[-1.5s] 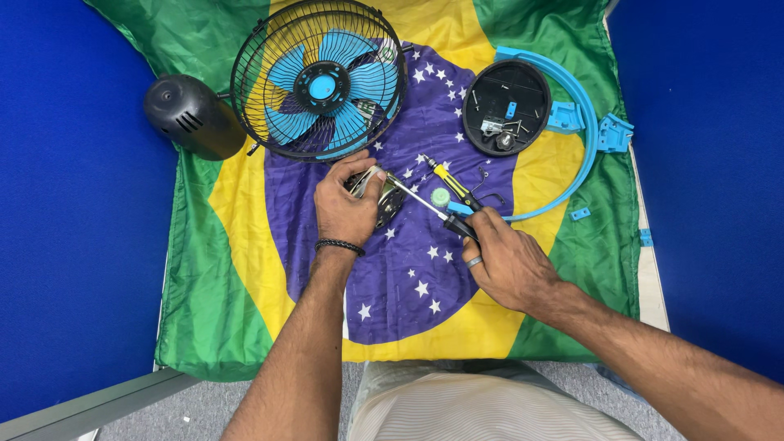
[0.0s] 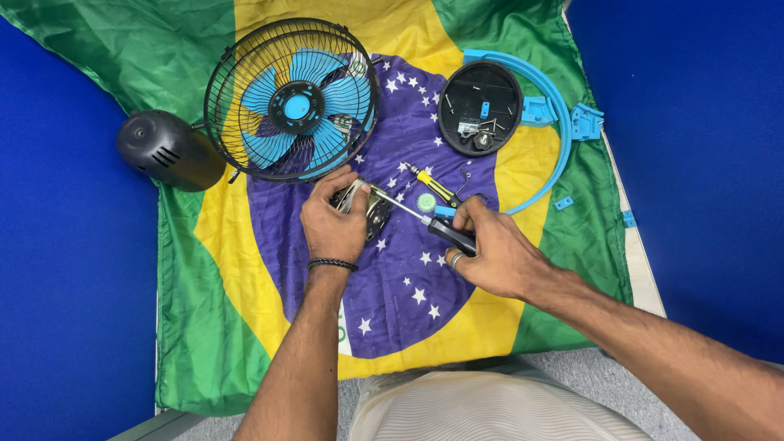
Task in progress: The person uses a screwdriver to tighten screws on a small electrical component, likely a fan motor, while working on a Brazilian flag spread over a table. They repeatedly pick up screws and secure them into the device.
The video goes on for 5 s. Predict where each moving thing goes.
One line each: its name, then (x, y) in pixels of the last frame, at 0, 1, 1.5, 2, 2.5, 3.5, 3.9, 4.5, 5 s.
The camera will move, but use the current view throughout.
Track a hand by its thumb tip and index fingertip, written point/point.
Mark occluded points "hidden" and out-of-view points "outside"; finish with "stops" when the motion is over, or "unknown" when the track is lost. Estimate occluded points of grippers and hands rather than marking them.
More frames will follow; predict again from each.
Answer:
right hand: (452, 255)/(463, 230) (434, 232)/(440, 231) (441, 245)/(453, 251) (448, 238)/(460, 240) (448, 233)/(453, 239) (442, 228)/(441, 240) (448, 234)/(454, 231) (447, 236)/(454, 239) (446, 240)/(455, 240)

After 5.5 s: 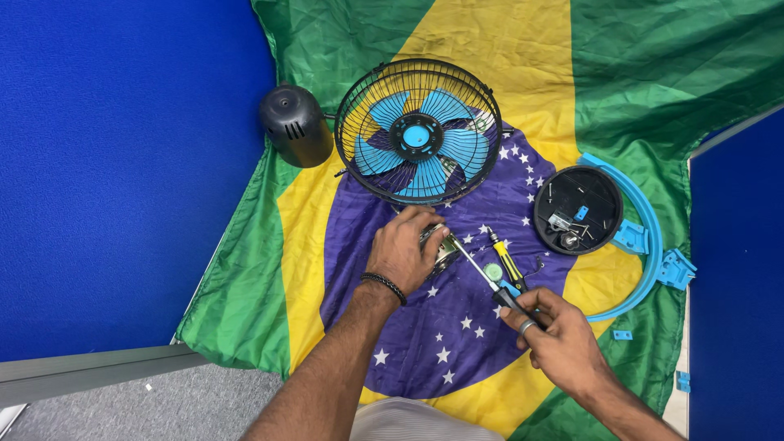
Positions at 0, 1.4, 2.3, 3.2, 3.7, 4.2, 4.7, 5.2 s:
right hand: (506, 312)/(508, 315) (506, 304)/(499, 322) (498, 311)/(505, 315) (497, 313)/(503, 320) (498, 305)/(510, 319) (502, 294)/(502, 324) (508, 292)/(504, 319) (506, 298)/(503, 328)

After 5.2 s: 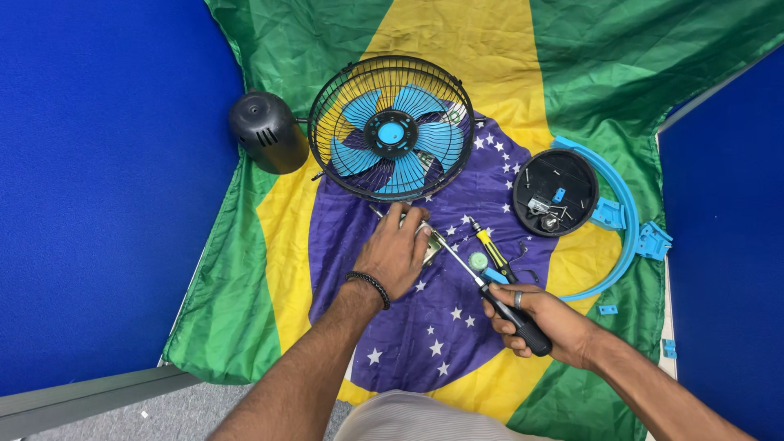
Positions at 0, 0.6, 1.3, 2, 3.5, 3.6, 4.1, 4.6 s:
black-handled screwdriver: (486, 292) (519, 306) (499, 306) (479, 303) (499, 286) stops
left hand: (425, 227)/(423, 216) (434, 264)/(422, 224) (442, 263)/(427, 210) (424, 276)/(413, 224) (427, 236)/(414, 220) (427, 235)/(414, 220) (426, 235)/(413, 216) (420, 239)/(413, 220)
right hand: (492, 284)/(491, 314) (508, 300)/(510, 318) (494, 301)/(496, 309) (481, 314)/(502, 313) (546, 214)/(545, 204) (547, 215)/(545, 208) (539, 207)/(543, 201) (440, 240)/(441, 234)

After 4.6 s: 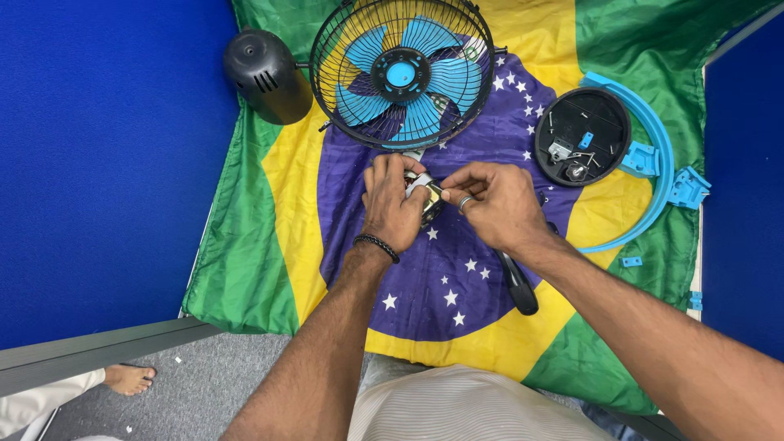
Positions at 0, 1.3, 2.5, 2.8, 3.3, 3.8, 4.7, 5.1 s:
left hand: (425, 193)/(417, 172) (433, 204)/(421, 173) (449, 206)/(430, 179) (439, 200)/(426, 174) stops
right hand: (445, 193)/(447, 187) (443, 193)/(448, 184) (450, 204)/(443, 191) (489, 199)/(486, 189) (574, 148)/(568, 140) (568, 152)/(557, 147) (556, 197)/(559, 187) (550, 207)/(552, 193)

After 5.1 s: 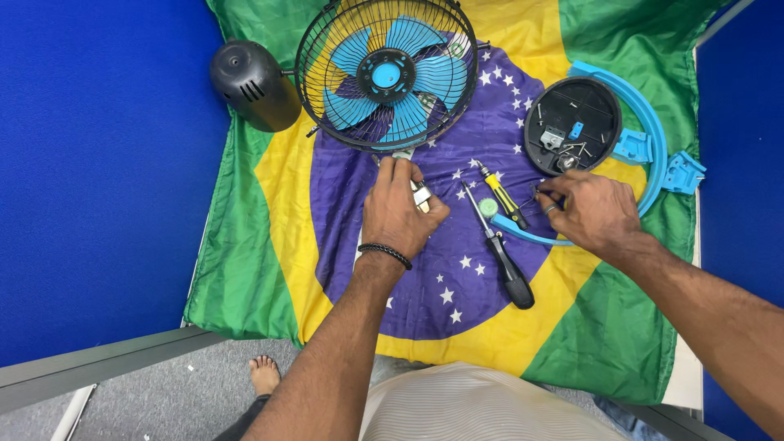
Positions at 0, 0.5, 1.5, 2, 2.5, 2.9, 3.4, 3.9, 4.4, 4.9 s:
left hand: (432, 201)/(414, 176) (431, 202)/(414, 179) (433, 212)/(416, 181) (429, 211)/(412, 182) (431, 214)/(410, 180) (429, 215)/(408, 180) (430, 214)/(409, 179) (432, 219)/(409, 180) (432, 220)/(414, 184) (435, 222)/(412, 157)
right hand: (542, 204)/(543, 190) (527, 191)/(536, 180) (438, 187)/(430, 185) (436, 190)/(428, 189) (431, 182)/(433, 185) (429, 185)/(437, 189) (432, 183)/(435, 187) (429, 185)/(430, 190) stops

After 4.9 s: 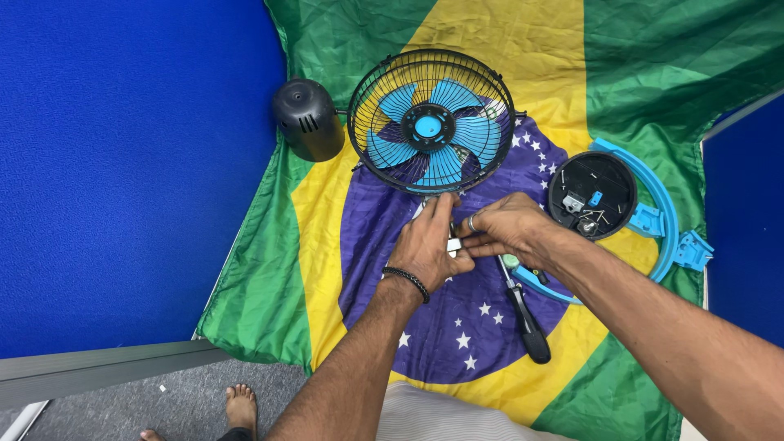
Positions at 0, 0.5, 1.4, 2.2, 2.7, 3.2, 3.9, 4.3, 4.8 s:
black-handled screwdriver: (514, 293) (514, 293) (514, 293) (521, 303) (525, 305) (523, 302) (504, 301) (504, 299) (507, 294)
left hand: (468, 264)/(456, 201) (469, 265)/(456, 203) (465, 261)/(452, 225) (461, 236)/(442, 221) (460, 230)/(447, 219) (454, 227)/(447, 217) stops
right hand: (466, 225)/(464, 229) (464, 225)/(463, 231) (466, 228)/(463, 230) (493, 294)/(493, 281) (528, 329)/(538, 293) (528, 316)/(525, 293) (512, 318)/(502, 289) (507, 313)/(510, 287) (510, 310)/(504, 306)

